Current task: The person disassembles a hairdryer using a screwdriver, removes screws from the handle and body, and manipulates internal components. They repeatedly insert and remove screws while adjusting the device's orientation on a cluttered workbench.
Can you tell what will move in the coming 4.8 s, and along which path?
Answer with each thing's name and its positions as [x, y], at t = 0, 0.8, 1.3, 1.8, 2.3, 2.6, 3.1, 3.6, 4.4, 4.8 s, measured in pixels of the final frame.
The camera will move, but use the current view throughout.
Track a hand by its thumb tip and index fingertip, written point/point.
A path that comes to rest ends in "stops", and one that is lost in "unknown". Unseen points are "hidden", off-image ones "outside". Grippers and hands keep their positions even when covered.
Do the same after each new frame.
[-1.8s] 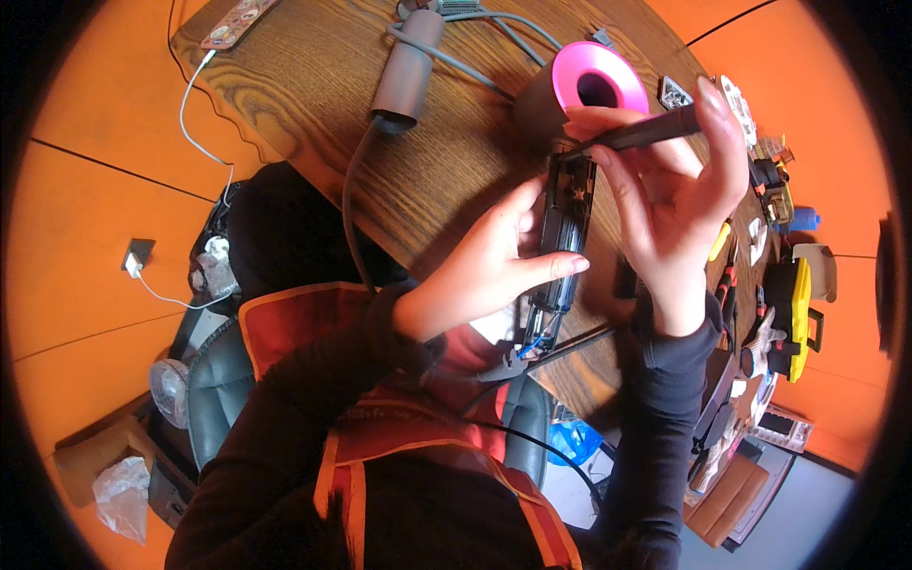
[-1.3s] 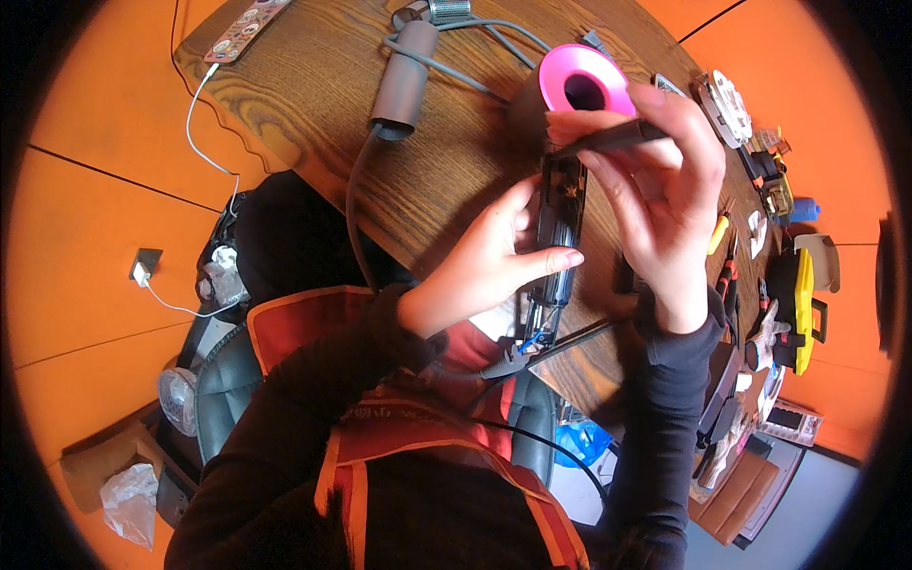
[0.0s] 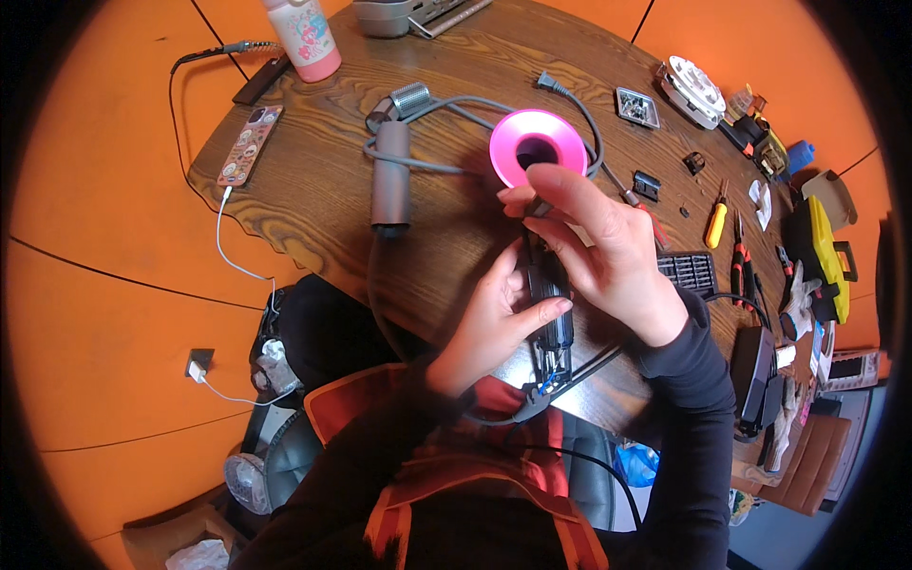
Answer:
grey precision screwdriver: [539, 204] [547, 185] [658, 174] [645, 186] [622, 186] [635, 195] [620, 197] [598, 193] [684, 204] [630, 231]
left hand: [567, 299]/[545, 228] [562, 303]/[544, 230] [559, 305]/[547, 243] [559, 304]/[546, 245] [559, 303]/[547, 241] [564, 307]/[547, 241] [569, 311]/[551, 240] [572, 311]/[549, 237] [563, 301]/[546, 238] [549, 289]/[542, 242]
right hand: [542, 223]/[523, 168] [544, 215]/[544, 147] [655, 178]/[711, 126] [623, 203]/[706, 140] [598, 208]/[671, 129] [598, 210]/[684, 151] [594, 208]/[699, 147] [571, 217]/[637, 133] [683, 207]/[771, 170] [647, 221]/[650, 172]

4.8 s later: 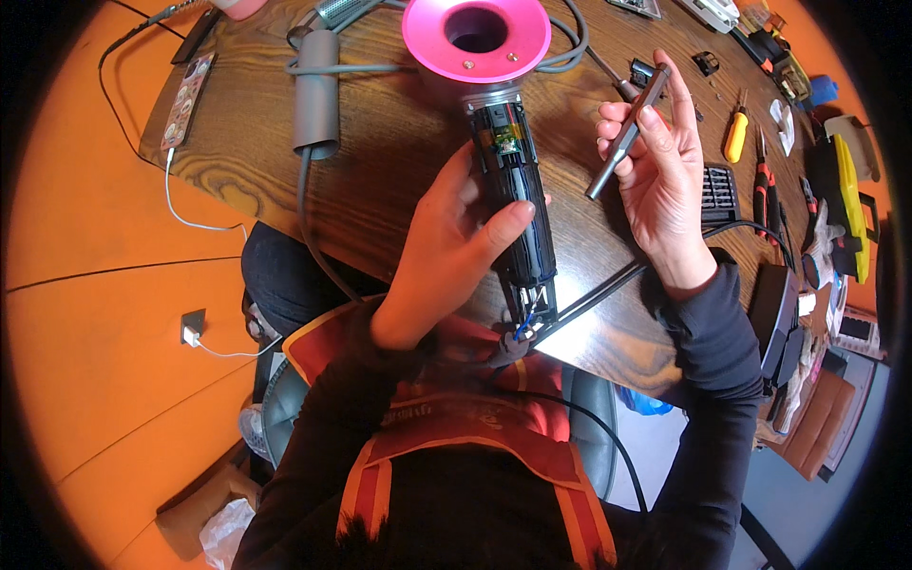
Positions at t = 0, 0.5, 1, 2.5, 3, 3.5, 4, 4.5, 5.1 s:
grey precision screwdriver: [630, 130] [666, 81] [515, 109] [654, 211] [617, 166] [654, 139] [647, 126] [658, 136] [653, 162]
left hand: [521, 204]/[512, 143] [520, 197]/[501, 134] [539, 203]/[500, 117] [522, 232]/[522, 216] [538, 305]/[525, 244] [665, 470]/[697, 444] [647, 499]/[671, 478] [579, 498]/[603, 475] [498, 299]/[500, 227]
right hand: [652, 116]/[653, 59] [666, 86]/[641, 29] [499, 118]/[495, 89] [707, 176]/[702, 170] [658, 125]/[628, 141] [677, 118]/[657, 131] [685, 118]/[655, 122] [691, 120]/[658, 111] [685, 133]/[655, 132]

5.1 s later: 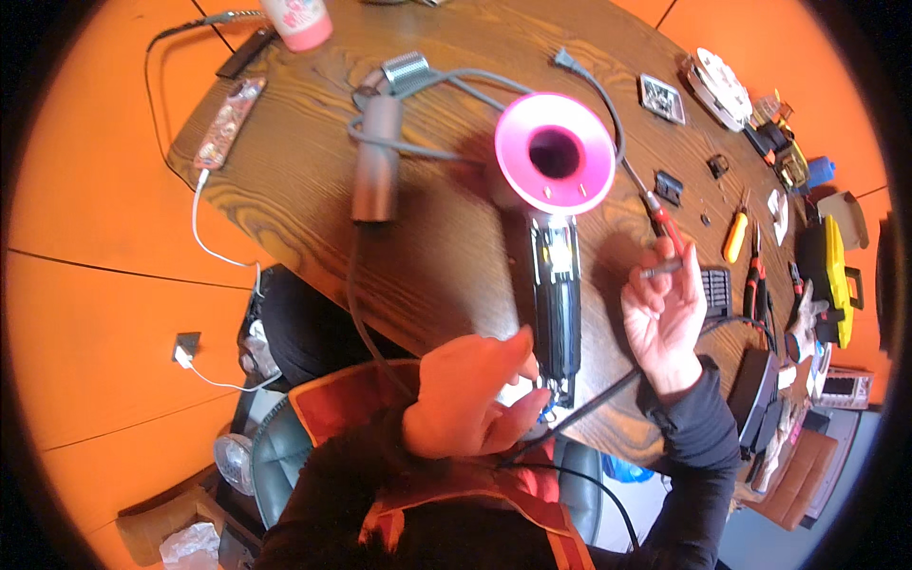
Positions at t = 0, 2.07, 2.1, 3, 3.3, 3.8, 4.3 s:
grey precision screwdriver: [665, 268] [736, 268] [736, 274] [679, 328] [682, 296] [639, 259] [641, 274]
black curved switch cover: [668, 187] [628, 254] [624, 271] [569, 329] [587, 289] [558, 243] [560, 245]
left hand: [536, 386]/[560, 336] [569, 365]/[613, 327] [573, 364]/[622, 323] [569, 360]/[567, 330] [543, 317]/[523, 262] [566, 266]/[552, 227] [562, 259]/[550, 233]
right hand: [695, 242]/[671, 244] [671, 298]/[720, 288] [662, 323]/[713, 310] [573, 378]/[626, 372] [582, 342]/[652, 321] [559, 302]/[624, 276] [572, 295]/[625, 287]

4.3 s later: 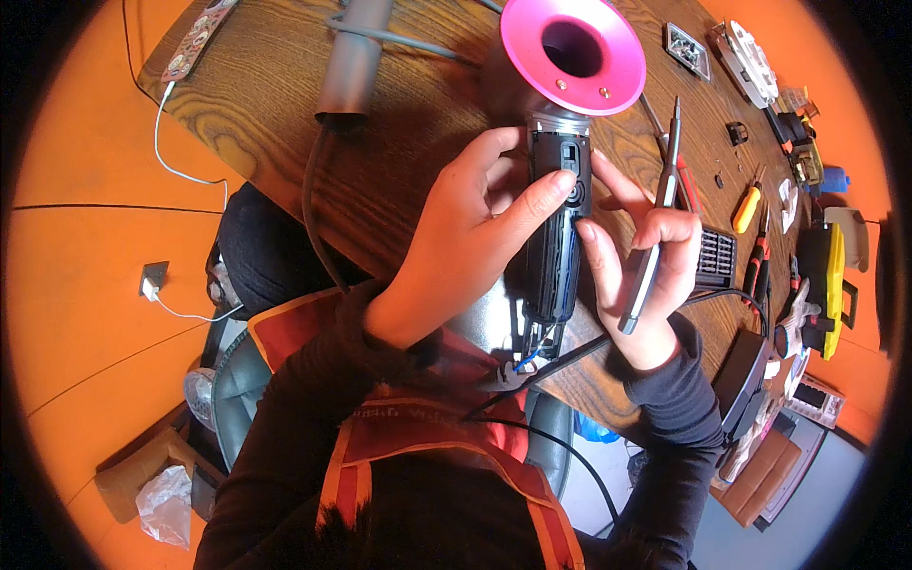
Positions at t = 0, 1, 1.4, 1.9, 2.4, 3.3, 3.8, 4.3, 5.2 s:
pink and grey hairdryer: [560, 165] [561, 161] [559, 160] [559, 161] [557, 161] [552, 161] [520, 147] [529, 160] [494, 125]
grey precision screwdriver: [658, 217] [658, 206] [666, 211] [652, 212] [646, 214] [645, 210] [673, 221] [669, 218] [654, 269]
black curved switch cover: [561, 171] [563, 165] [561, 163] [561, 164] [559, 163] [555, 159] [498, 142] [514, 149] [486, 112]
left hand: [567, 180]/[553, 152] [545, 197]/[538, 130] [522, 172]/[527, 136] [528, 181]/[524, 129] [549, 184]/[566, 168] [564, 160]/[566, 173] [505, 118]/[556, 162] [527, 133]/[559, 171] [537, 120]/[536, 130]
right hand: [573, 227]/[637, 228] [578, 209]/[639, 209] [595, 204]/[645, 216] [596, 208]/[635, 215] [592, 211]/[632, 221] [595, 215]/[629, 223] [616, 225]/[655, 226] [618, 222]/[655, 223] [565, 350]/[635, 271]

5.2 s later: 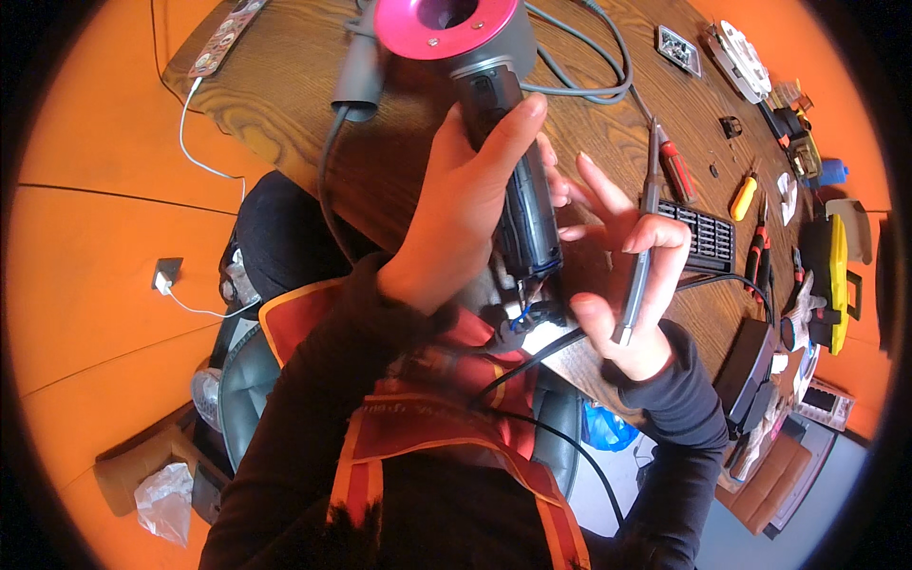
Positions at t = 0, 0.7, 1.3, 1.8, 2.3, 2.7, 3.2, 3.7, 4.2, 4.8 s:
pink and grey hairdryer: [492, 107] [507, 4] outside outside outside outside outside outside outside outside
grey precision screwdriver: [644, 232] [659, 251] [666, 215] [684, 214] [693, 210] [697, 212] [680, 208] [670, 202] [798, 233] [746, 191]
black curved switch cover: [486, 100] outside outside outside outside outside outside outside outside outside
left hand: [529, 104]/[531, 117] outside/[562, 24] [586, 28]/outside [581, 14]/[590, 31] outside/[589, 15] outside [597, 35]/outside [593, 45]/outside [568, 41]/outside [569, 48]/[553, 4]
right hand: [565, 312]/[627, 237] [558, 289]/[638, 261] [616, 212]/[655, 210] [612, 200]/[656, 181] [667, 175]/[642, 191] [674, 182]/[647, 194] [629, 213]/[649, 190] [616, 208]/[638, 169] [803, 195]/[807, 187] [726, 178]/[740, 186]

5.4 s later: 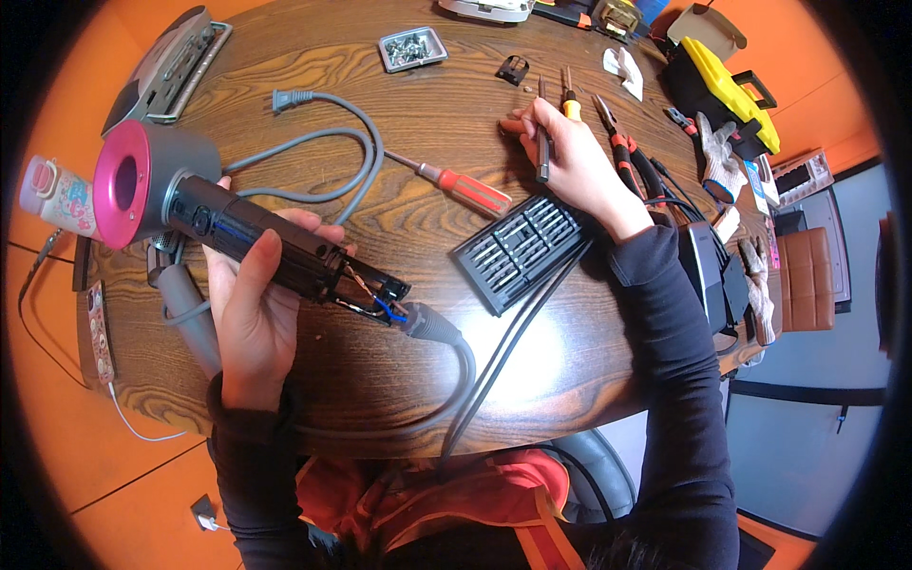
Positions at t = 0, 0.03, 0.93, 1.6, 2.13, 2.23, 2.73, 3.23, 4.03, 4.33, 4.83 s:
pink and grey hairdryer: [208, 215] [208, 216] hidden [210, 212] [215, 211] [214, 209] [243, 197] [240, 205] stops
grey precision screwdriver: [543, 131] [542, 132] [530, 139] [557, 119] [537, 119] [534, 117] [473, 204] [438, 222] [546, 142] [614, 112] [603, 121]
black curved switch cover: [194, 217] [193, 217] hidden [197, 211] [204, 203] [203, 201] [234, 189] [228, 200] stops
yellow-handled screwdriver: [571, 108] [571, 108] [571, 108] [571, 108] [571, 108] [571, 108] [571, 108] [571, 108] [571, 108] [571, 108] [585, 132]
right hand: [528, 142]/[535, 134] [528, 143]/[535, 135] [514, 151]/[521, 140] [524, 136]/[547, 119] [532, 136]/[521, 116] [532, 131]/[521, 117] [459, 235]/[463, 211] [439, 246]/[437, 234] [516, 142]/[538, 126] [581, 103]/[611, 105] [579, 128]/[605, 118]

